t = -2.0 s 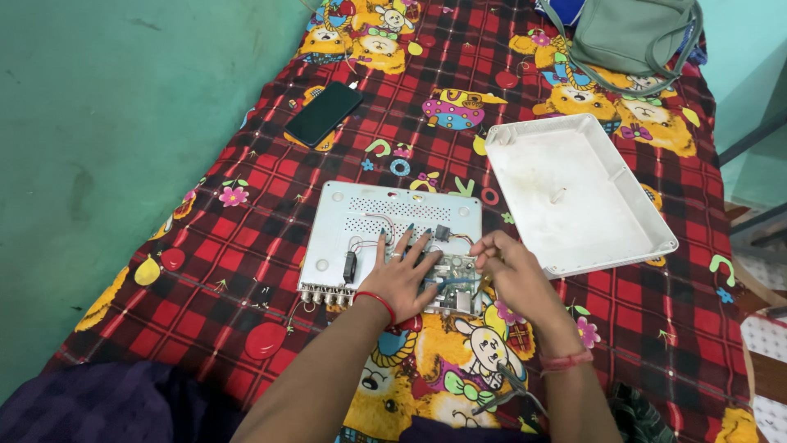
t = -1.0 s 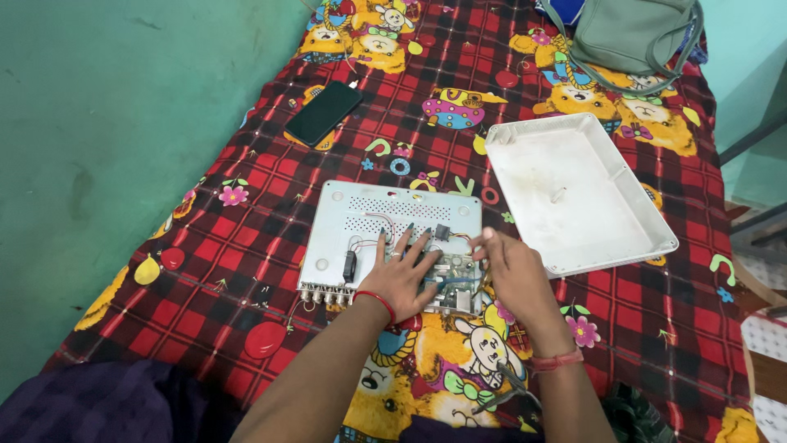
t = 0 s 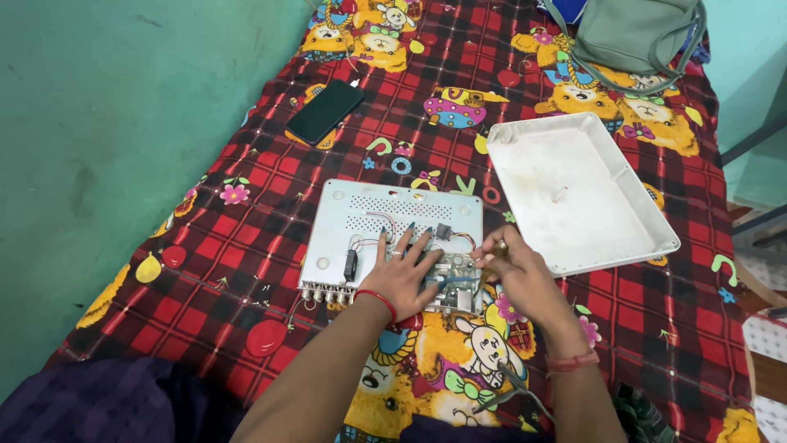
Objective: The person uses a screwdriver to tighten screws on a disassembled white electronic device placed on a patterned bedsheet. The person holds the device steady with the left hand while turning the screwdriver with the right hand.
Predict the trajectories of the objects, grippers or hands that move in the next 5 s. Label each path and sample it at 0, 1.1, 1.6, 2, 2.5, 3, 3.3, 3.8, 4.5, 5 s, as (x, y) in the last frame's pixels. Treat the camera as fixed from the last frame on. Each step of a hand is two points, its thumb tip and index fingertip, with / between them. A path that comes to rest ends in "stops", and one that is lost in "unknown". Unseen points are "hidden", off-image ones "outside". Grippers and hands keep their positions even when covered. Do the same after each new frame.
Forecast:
right hand: (488, 255)/(485, 250) (484, 250)/(495, 244) (511, 247)/(514, 228) (505, 251)/(512, 237) (505, 254)/(502, 239) (492, 251)/(502, 252) (495, 253)/(506, 256) (495, 254)/(504, 255) (495, 257)/(501, 256) (491, 266)/(492, 264)

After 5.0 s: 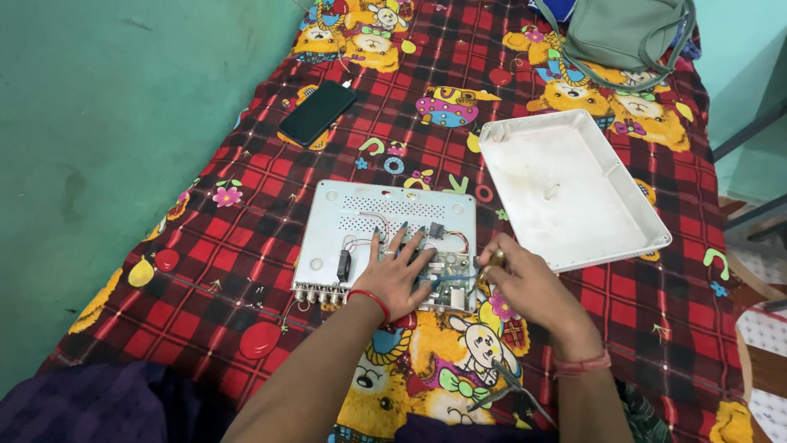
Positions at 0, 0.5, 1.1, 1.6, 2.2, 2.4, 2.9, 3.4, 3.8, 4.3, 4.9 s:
right hand: (485, 265)/(486, 263) (498, 249)/(495, 242) (497, 261)/(492, 249) (490, 255)/(490, 236) (489, 253)/(488, 237) (493, 252)/(492, 236) (504, 249)/(494, 235) (500, 251)/(491, 236) (489, 250)/(492, 241) (496, 254)/(490, 240) (488, 252)/(487, 238)

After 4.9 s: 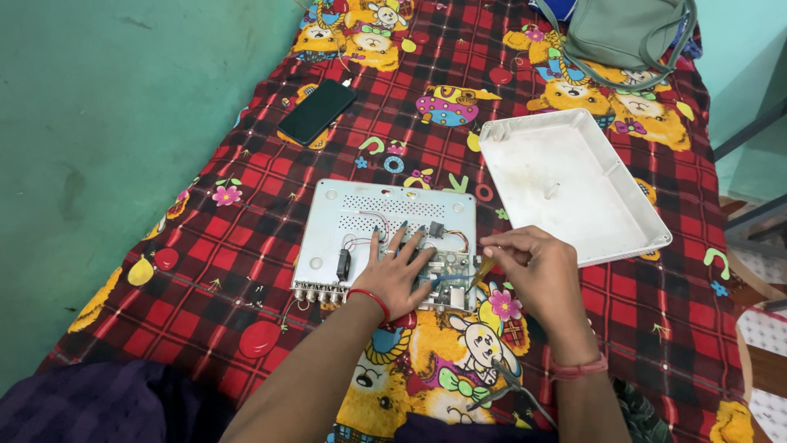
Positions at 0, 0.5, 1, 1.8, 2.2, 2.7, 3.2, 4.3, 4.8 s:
right hand: (489, 252)/(488, 238) (494, 257)/(483, 241) (500, 254)/(496, 237) (493, 251)/(495, 239) (491, 248)/(490, 230) (497, 244)/(496, 227) (485, 248)/(492, 238) (509, 252)/(496, 238) (506, 252)/(501, 236)

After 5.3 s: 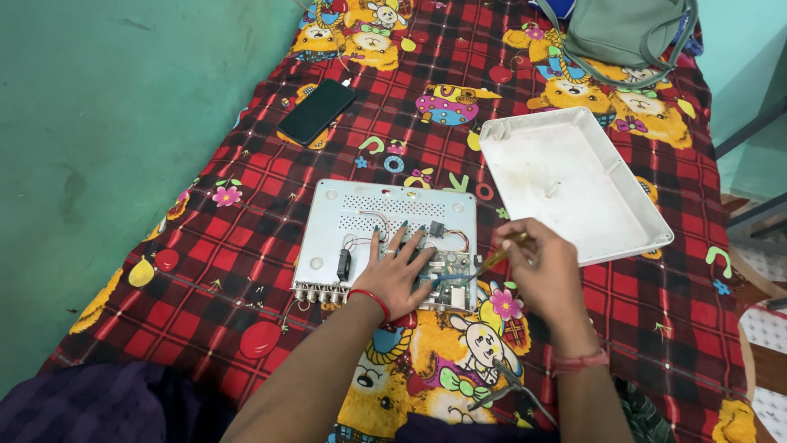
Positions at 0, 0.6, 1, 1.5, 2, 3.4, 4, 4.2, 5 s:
yellow-handled screwdriver: (494, 258) hidden hidden hidden hidden hidden (481, 268) (532, 243) (475, 237)
left hand: (430, 283)/(430, 248) (430, 284)/(431, 248) (431, 285)/(431, 249) (431, 285)/(431, 249) (431, 285)/(431, 248) (419, 282)/(426, 243) (419, 283)/(423, 244) (416, 282)/(418, 244) (369, 247)/(342, 213)
right hand: (508, 244)/(501, 233) (485, 274)/(475, 276) (474, 297)/(471, 290) (472, 296)/(477, 294) (480, 286)/(485, 282) (356, 353)/(357, 339) (478, 241)/(459, 227) (532, 213)/(531, 197) (486, 210)/(485, 201)

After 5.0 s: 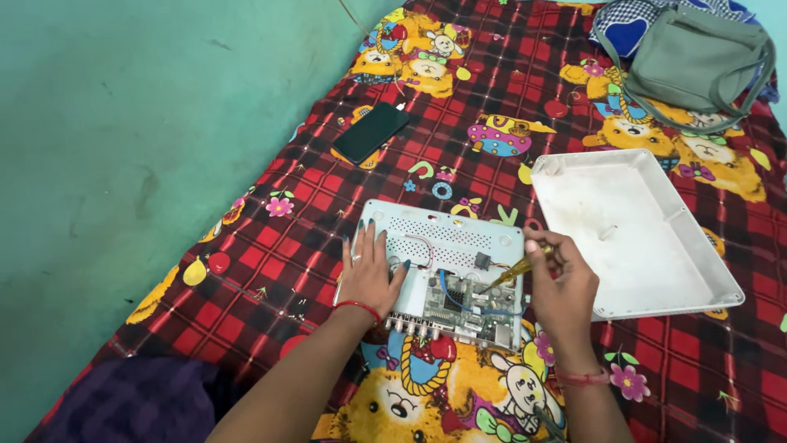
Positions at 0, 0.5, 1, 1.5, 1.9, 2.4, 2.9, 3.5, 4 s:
yellow-handled screwdriver: (516, 268) (491, 267) (477, 269) (476, 268) (487, 258) (488, 267) (495, 263) stops
right hand: (530, 242)/(530, 232) (502, 249)/(502, 236) (488, 255)/(492, 240) (476, 260)/(483, 244) (489, 254)/(495, 250) (504, 257)/(502, 260) (510, 255)/(508, 259) (513, 248)/(513, 251) (511, 249)/(513, 249)

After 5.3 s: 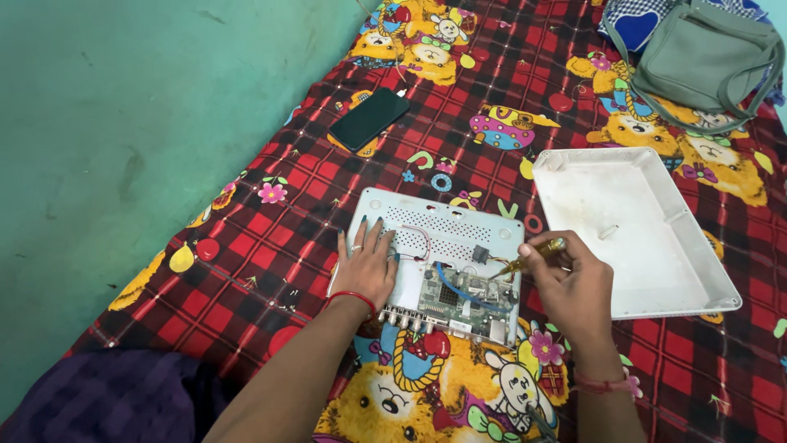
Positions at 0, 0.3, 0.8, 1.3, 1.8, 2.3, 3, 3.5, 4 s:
yellow-handled screwdriver: (521, 261) (521, 271) (511, 265) (504, 266) (506, 264) (512, 253) (498, 258) (507, 250) (525, 252)
blue data cable: (465, 295) (465, 295) (465, 295) (465, 302) (468, 300) (465, 294) (474, 275) (480, 244) (478, 234)
right hand: (526, 249)/(532, 245) (521, 253)/(527, 253) (512, 255)/(517, 249) (514, 251)/(513, 249) (521, 245)/(516, 252) (526, 243)/(527, 240) (513, 251)/(513, 252) (518, 246)/(523, 247) (524, 245)/(532, 245)

